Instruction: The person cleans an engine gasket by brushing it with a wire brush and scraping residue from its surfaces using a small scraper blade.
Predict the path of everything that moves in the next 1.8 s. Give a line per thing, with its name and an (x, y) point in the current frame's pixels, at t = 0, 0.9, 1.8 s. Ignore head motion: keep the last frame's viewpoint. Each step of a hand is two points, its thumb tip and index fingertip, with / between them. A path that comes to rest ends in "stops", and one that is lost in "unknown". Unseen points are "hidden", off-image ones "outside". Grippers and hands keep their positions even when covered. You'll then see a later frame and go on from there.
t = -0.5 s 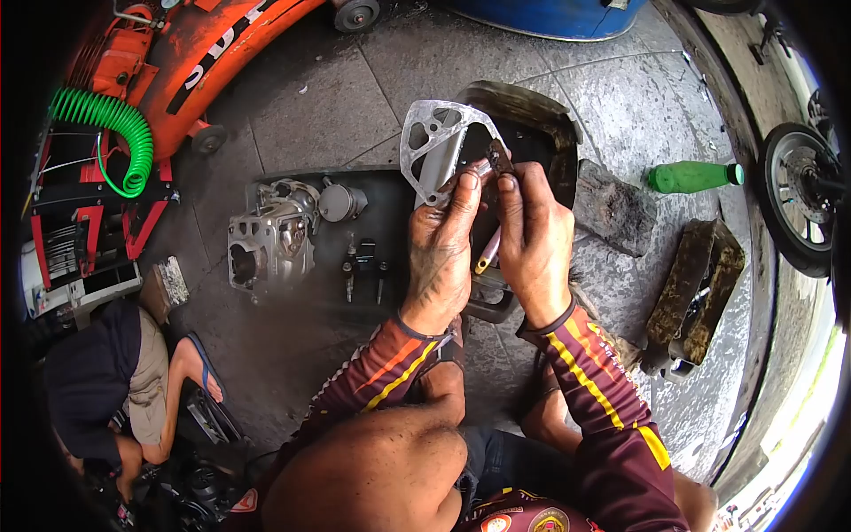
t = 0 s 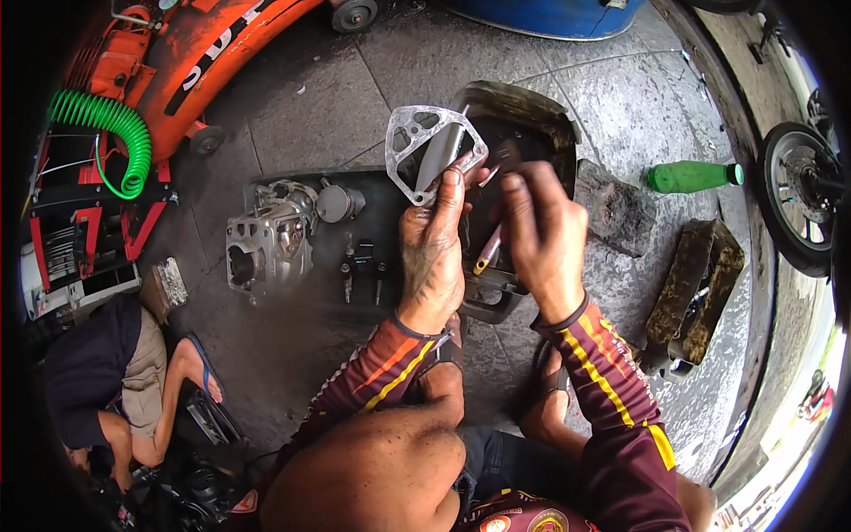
silver metal engine gasket plate: (432, 152) (474, 152) (446, 150)
small scraper blade: (508, 160) (532, 142) (469, 177)
left hand: (448, 171)/(472, 157) (481, 192)/(499, 182) (439, 177)/(486, 162)
right hand: (507, 179)/(508, 181) (511, 162)/(519, 163) (479, 203)/(496, 196)

